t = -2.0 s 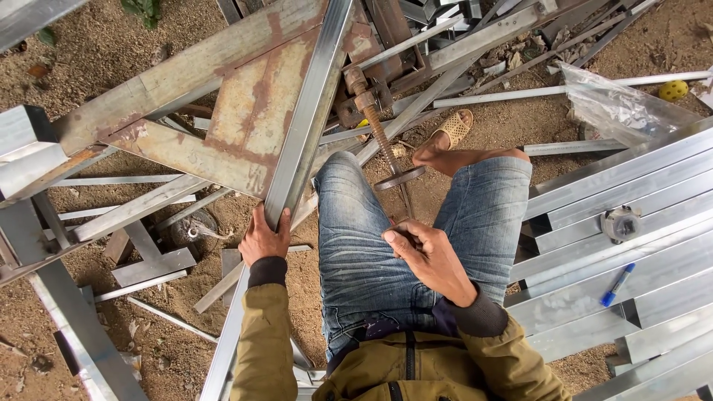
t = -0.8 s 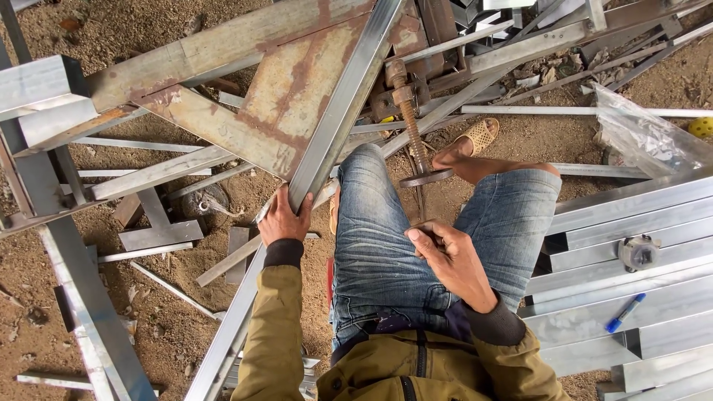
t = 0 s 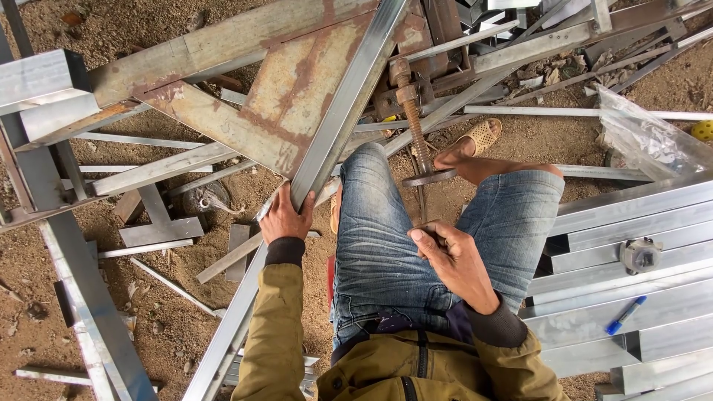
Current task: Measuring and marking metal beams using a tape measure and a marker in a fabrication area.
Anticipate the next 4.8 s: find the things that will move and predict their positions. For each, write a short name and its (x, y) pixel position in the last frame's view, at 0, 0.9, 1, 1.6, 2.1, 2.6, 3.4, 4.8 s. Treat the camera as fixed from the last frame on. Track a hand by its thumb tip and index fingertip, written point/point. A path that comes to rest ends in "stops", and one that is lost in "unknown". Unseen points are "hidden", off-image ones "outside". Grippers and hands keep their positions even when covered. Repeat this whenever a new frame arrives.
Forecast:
long galvanized steel beam: (301, 194) (300, 194) (301, 193) (300, 192) (300, 192) (301, 192) (296, 208) (273, 261)
left hand: (312, 199)/(289, 187) (311, 196)/(288, 186) (311, 196)/(288, 185) (311, 197)/(288, 186) (312, 197)/(290, 187) (308, 202)/(287, 190) (312, 205)/(286, 202) (313, 203)/(290, 191)
right hand: (418, 234)/(411, 237) (416, 235)/(411, 236) (416, 235)/(411, 236) (417, 235)/(410, 236) (413, 236)/(408, 238) (423, 237)/(415, 238) (399, 244)/(394, 243) (405, 234)/(402, 234)

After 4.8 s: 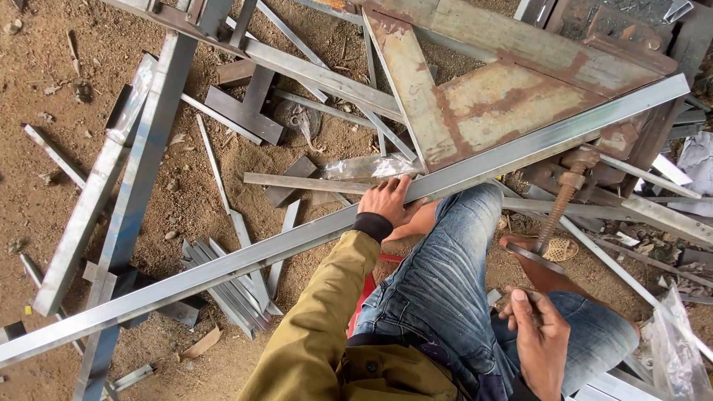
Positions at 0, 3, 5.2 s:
long galvanized steel beam: (351, 218) (458, 172) (467, 172)
left hand: (424, 201)/(409, 176) (419, 210)/(396, 191) (422, 202)/(397, 181)

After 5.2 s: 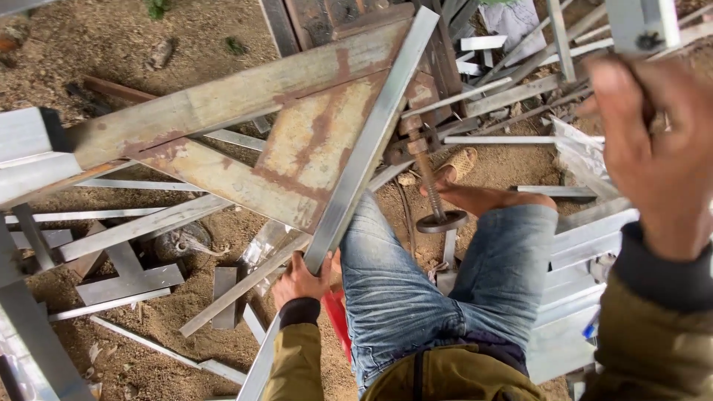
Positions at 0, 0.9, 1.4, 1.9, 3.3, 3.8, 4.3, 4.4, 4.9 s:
long galvanized steel beam: (332, 225) (297, 221) (293, 222) (288, 224) (311, 330) stops
blue and silver tape measure: hidden (607, 268) (607, 268) (599, 258) (423, 326) (427, 329) (429, 333) (430, 335) (477, 375)
left hand: (328, 257)/(296, 253) (258, 356)/(231, 365) unknown
right hand: (602, 72)/(603, 117) (562, 311)/(560, 304) (608, 297)/(622, 297) (585, 258)/(609, 247) (444, 324)/(438, 312) (450, 328)/(445, 310) (471, 320)/(470, 335) (477, 326)/(488, 348) (530, 396)/(508, 362)

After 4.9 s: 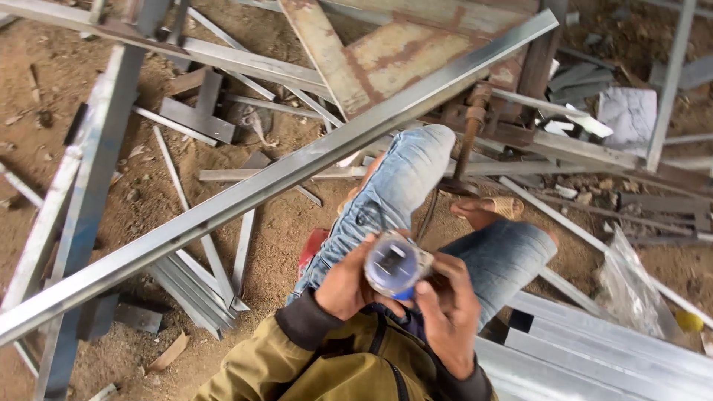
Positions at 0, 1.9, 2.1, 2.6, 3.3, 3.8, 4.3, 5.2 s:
blue and silver tape measure: (393, 265) (192, 126) (159, 183) (177, 226) (254, 204) (257, 204) (253, 206) (251, 204)
left hand: (374, 236)/(411, 235) (238, 118)/(226, 136) (216, 174)/(213, 173) (199, 221)/(199, 234) (268, 196)/(261, 210) (271, 199)/(266, 212) (268, 200)/(266, 213) (261, 208)/(260, 214)

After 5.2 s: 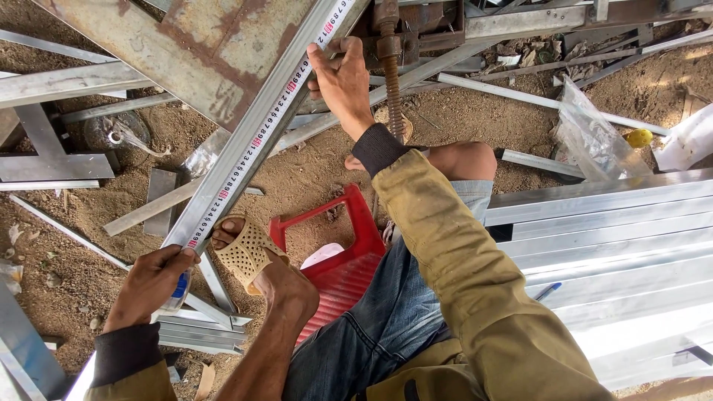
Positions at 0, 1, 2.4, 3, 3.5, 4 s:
blue and silver tape measure: (175, 288) (169, 289) (150, 304) (151, 301) (161, 301) (145, 318)
left hand: (193, 264)/(197, 267) (191, 254)/(197, 262) (167, 245)/(171, 279) (168, 244)/(169, 282) (172, 242)/(176, 272) (150, 266)/(135, 311)
right hand: (310, 47)/(330, 50) (308, 42)/(314, 54) (296, 45)/(298, 15) (293, 66)/(309, 38) (263, 100)/(279, 100) (274, 93)/(276, 86)

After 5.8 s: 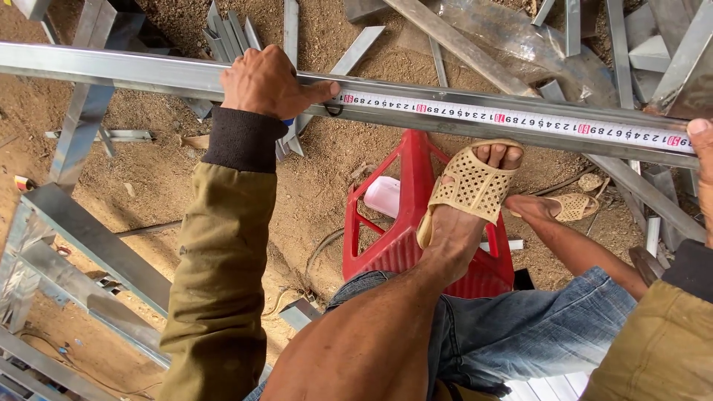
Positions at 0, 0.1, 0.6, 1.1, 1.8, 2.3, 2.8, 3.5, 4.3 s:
blue and silver tape measure: (285, 120) (288, 122) (300, 127) (299, 122) (301, 121) (301, 121) (283, 131) (323, 142) (402, 136)
left hand: (342, 87)/(283, 95) (346, 88)/(281, 85) (355, 82)/(282, 78) (349, 82)/(275, 98) (340, 80)/(265, 98) (345, 81)/(270, 99) (321, 81)/(273, 85) (354, 83)/(295, 96) (474, 107)/(401, 98)
right hand: (695, 129)/(694, 135) (697, 128)/(694, 135) (703, 125)/(702, 139) (706, 122)/outside (707, 113)/outside (706, 119)/outside (479, 120)/(493, 91) (520, 130)/(524, 104) (595, 145)/(653, 99)

